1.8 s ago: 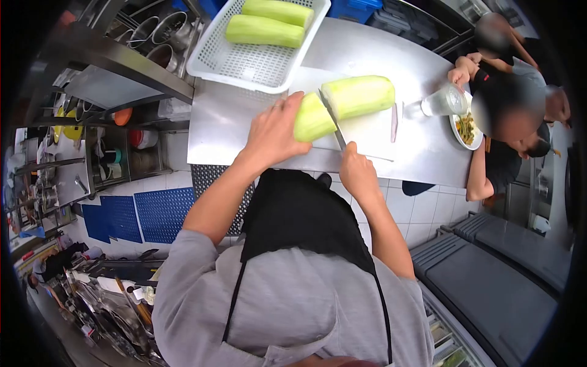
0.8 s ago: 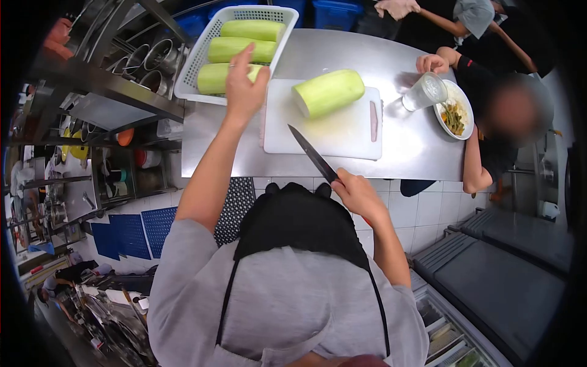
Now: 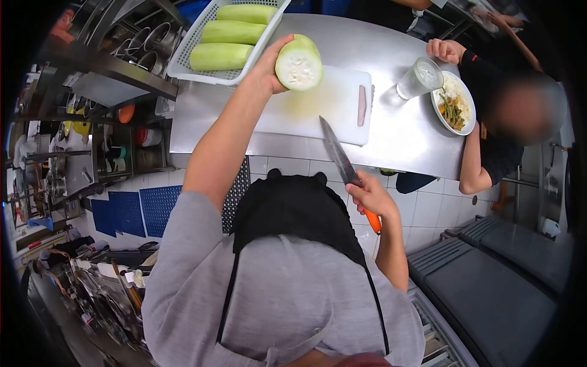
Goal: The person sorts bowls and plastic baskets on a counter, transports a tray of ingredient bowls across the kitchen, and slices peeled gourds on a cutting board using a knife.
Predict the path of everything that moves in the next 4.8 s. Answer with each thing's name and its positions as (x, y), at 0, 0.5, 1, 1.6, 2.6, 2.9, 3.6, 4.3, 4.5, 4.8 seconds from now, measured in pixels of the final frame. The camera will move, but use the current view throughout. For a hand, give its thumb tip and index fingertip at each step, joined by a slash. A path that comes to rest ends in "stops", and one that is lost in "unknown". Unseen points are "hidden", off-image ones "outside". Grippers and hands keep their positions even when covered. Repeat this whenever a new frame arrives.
orange-handled knife: (347, 171) (334, 166) (339, 141) (346, 141) (347, 142) (343, 122) (341, 133) (330, 110) (326, 108) (323, 107)
peeled gourd piece: (299, 62) (292, 75) (294, 70) (304, 86) (311, 83) (310, 83) (315, 84) (306, 86) stops
left hand: (294, 36)/(307, 46) (287, 48)/(306, 58) (305, 71)/(281, 49) (316, 114)/(284, 63) (300, 80)/(271, 57) (305, 77)/(281, 72) (311, 82)/(288, 67) (303, 85)/(288, 67) (299, 87)/(284, 66) (295, 80)/(286, 60)
right hand: (348, 187)/(349, 185) (329, 184)/(330, 174) (332, 159)/(337, 151) (343, 156)/(345, 146) (344, 157)/(351, 145) (344, 139)/(350, 125) (337, 139)/(345, 125) (331, 128)/(338, 113) (326, 127)/(336, 114) (321, 126)/(331, 113)

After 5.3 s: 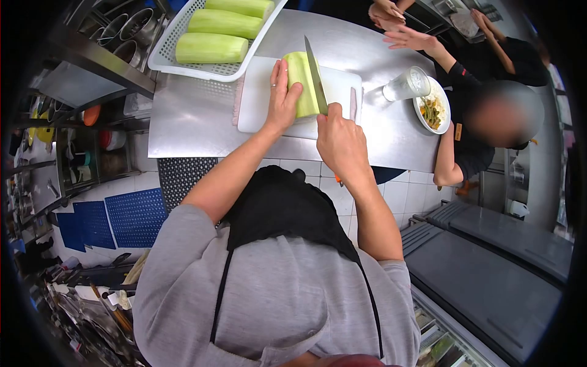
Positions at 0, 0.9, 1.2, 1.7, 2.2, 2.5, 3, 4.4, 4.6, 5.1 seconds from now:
orange-handled knife: (321, 101) (320, 87) (319, 89) (319, 94) (324, 106) (315, 128) (315, 145) (322, 139) (322, 132) (322, 130)
peeled gourd piece: (302, 84) (301, 83) (303, 86) (301, 89) (301, 90) (304, 90) (291, 94) (275, 92) stops
peeled gourd half: hidden hidden hidden hidden hidden hidden (317, 95) (331, 85) stops
left hand: (298, 83)/(283, 60) (301, 93)/(299, 72) (300, 94)/(298, 72) (320, 75)/(328, 78) (320, 72)/(323, 79) (321, 75)/(322, 80) (310, 92)/(322, 79) (248, 100)/(238, 86) (271, 103)/(263, 97) (273, 100)/(271, 95)
right hand: (321, 117)/(332, 121) (324, 103)/(331, 108) (324, 101)/(331, 109) (322, 102)/(334, 107) (329, 119)/(339, 126) (322, 150)/(328, 147) (320, 175)/(332, 172) (329, 167)/(332, 158) (325, 157)/(327, 146) (324, 147)/(323, 135)

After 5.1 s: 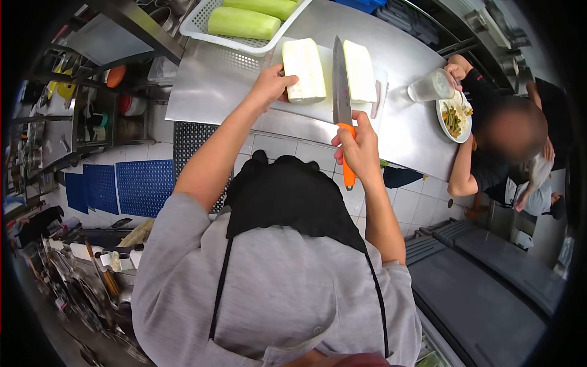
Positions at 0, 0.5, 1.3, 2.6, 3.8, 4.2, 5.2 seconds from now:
orange-handled knife: (343, 112) (343, 103) (349, 115) (350, 109) (363, 104) (356, 105) (349, 106)
peeled gourd piece: (304, 70) (310, 70) (307, 69) (313, 72) (327, 66) (318, 76) (312, 73)
left hand: (298, 78)/(296, 74) (307, 74)/(299, 69) (301, 71)/(292, 63) (306, 73)/(300, 69) (320, 77)/(311, 52) (312, 77)/(296, 60) (302, 75)/(282, 50)
right hand: (342, 128)/(343, 118) (342, 113)/(348, 100) (348, 127)/(351, 115) (351, 122)/(352, 106) (360, 120)/(365, 106) (354, 120)/(359, 105) (347, 134)/(353, 116)

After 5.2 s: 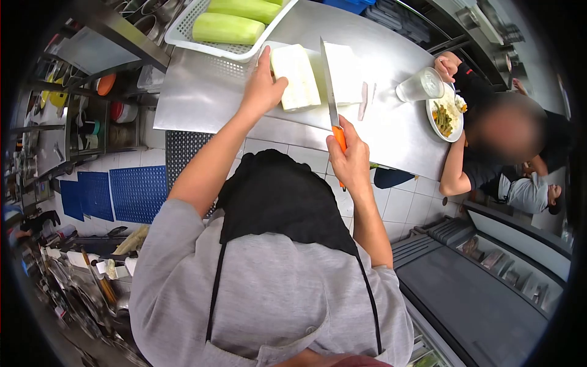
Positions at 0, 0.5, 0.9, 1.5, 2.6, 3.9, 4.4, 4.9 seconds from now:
orange-handled knife: (333, 110) (336, 111) (341, 112) (333, 114) (310, 100) (304, 97) (299, 85) (305, 88)
peeled gourd piece: (295, 77) (294, 73) (290, 79) (284, 86) (290, 78) (295, 76) (293, 76) (291, 80)
left hand: (285, 80)/(266, 55) (308, 105)/(300, 58) (300, 81)/(274, 47) (271, 63)/(300, 70) (289, 73)/(264, 49) (286, 66)/(271, 52) (283, 68)/(268, 53) (299, 58)/(309, 53)
right hand: (332, 138)/(338, 120) (336, 137)/(341, 119) (339, 138)/(344, 120) (331, 140)/(337, 122) (315, 125)/(315, 93) (312, 117)/(313, 91) (307, 94)/(300, 73) (309, 93)/(299, 73)

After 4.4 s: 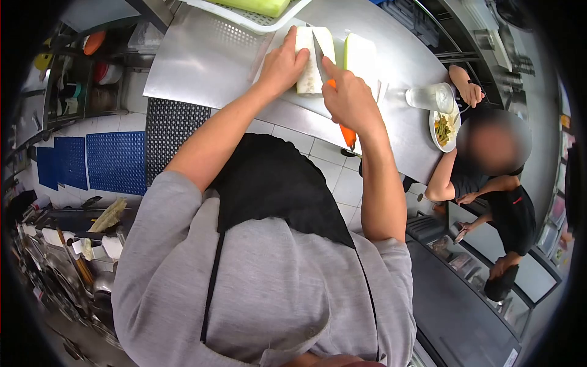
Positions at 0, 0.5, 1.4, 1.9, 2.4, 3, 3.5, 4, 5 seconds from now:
orange-handled knife: (324, 73) (328, 78) (336, 143) (343, 141) (339, 134) (332, 133) (332, 135) (339, 131) (321, 95)
peeled gourd piece: (313, 60) (312, 64) (299, 70) (301, 60) (300, 62) (318, 60) (329, 71) (301, 65) (291, 54)
left hand: (305, 50)/(290, 30) (328, 45)/(337, 41) (321, 55)/(331, 42) (309, 81)/(285, 40) (297, 69)/(292, 58) (311, 72)/(312, 47) (329, 50)/(337, 55) (311, 69)/(289, 49) (272, 83)/(278, 66)
right hand: (332, 86)/(326, 61) (333, 84)/(324, 60) (345, 175)/(344, 144) (350, 168)/(352, 137) (343, 162)/(347, 131) (337, 159)/(338, 129) (336, 160)/(338, 130) (340, 156)/(347, 128) (319, 120)/(329, 95)

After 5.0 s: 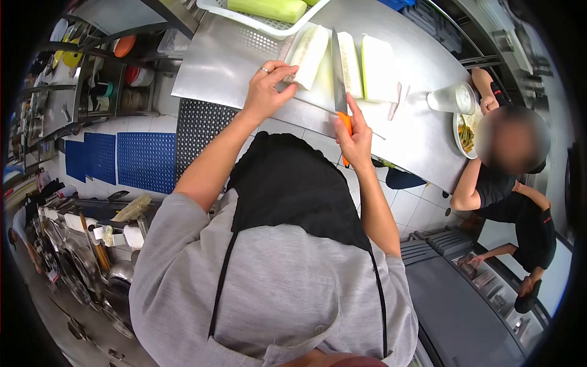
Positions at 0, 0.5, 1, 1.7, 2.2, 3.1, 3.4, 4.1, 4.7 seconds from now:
left hand: (292, 85)/(297, 68) (284, 82)/(286, 71) (291, 82)/(291, 69) (282, 78)/(278, 65) (286, 76)/(294, 73) (293, 80)/(300, 77) (288, 85)/(296, 79) (267, 81)/(273, 79) (260, 72)/(263, 77)

